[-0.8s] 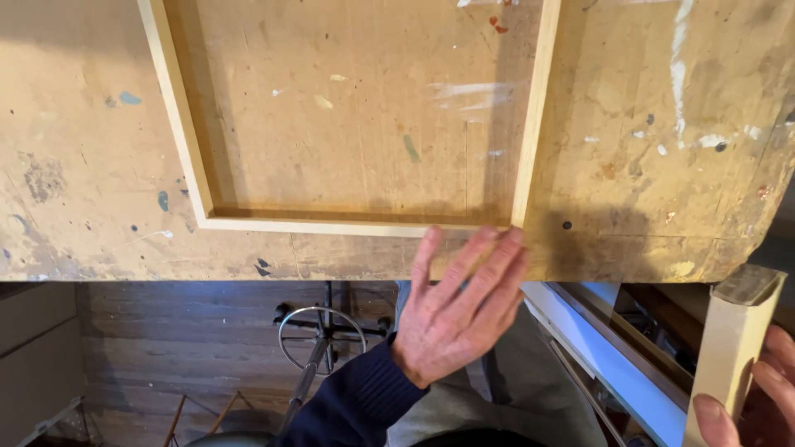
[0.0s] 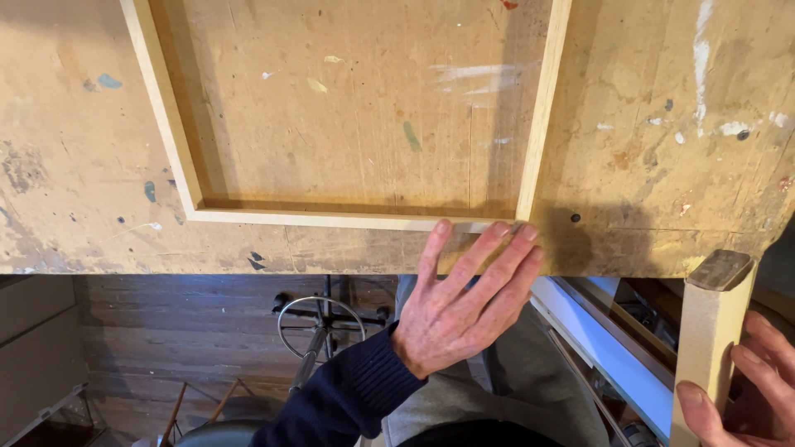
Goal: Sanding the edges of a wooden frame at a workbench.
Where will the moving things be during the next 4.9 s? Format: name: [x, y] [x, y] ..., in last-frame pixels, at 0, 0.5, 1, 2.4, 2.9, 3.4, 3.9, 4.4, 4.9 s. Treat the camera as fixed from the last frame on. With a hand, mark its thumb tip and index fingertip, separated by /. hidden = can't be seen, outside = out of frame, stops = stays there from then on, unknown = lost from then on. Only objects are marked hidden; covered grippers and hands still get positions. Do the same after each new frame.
sanding block wrapped in sandpaper: [708, 354] [700, 353] [685, 345] [520, 217] [546, 240] [516, 231] [565, 217] [532, 243] [531, 206]
left hand: [519, 282]/[534, 250] [513, 281]/[526, 250] [519, 329]/[542, 306] [424, 266]/[403, 224] stops
right hand: [681, 383]/[737, 360] [675, 383]/[731, 351] [657, 370]/[709, 339] [504, 250]/[499, 213] [526, 264]/[513, 262] [505, 274]/[491, 276] [549, 252]/[551, 216] [527, 281]/[518, 255] [520, 248]/[515, 212]

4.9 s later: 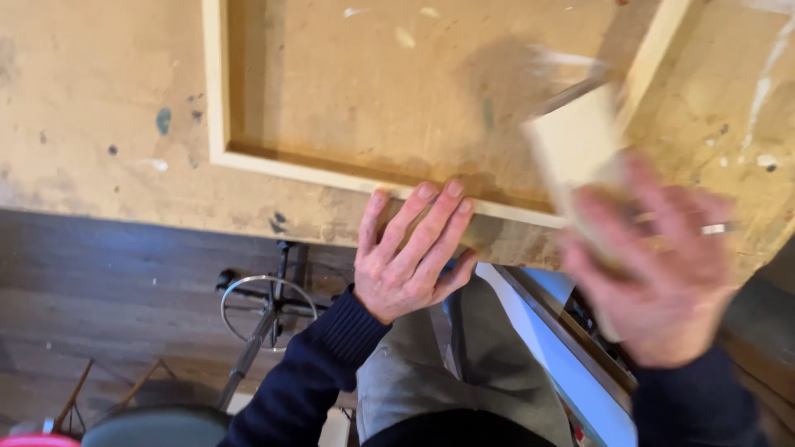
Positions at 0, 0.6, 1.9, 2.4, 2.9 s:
sanding block wrapped in sandpaper: [595, 202] [619, 201] [603, 210] [670, 300] [719, 365]
left hand: [469, 247]/[463, 203] [467, 248]/[462, 203] [470, 248]/[464, 204] [494, 265]/[493, 226] [578, 293]/[609, 259]
right hand: [569, 242]/[584, 205] [588, 230]/[614, 194] [575, 272]/[581, 258] unknown

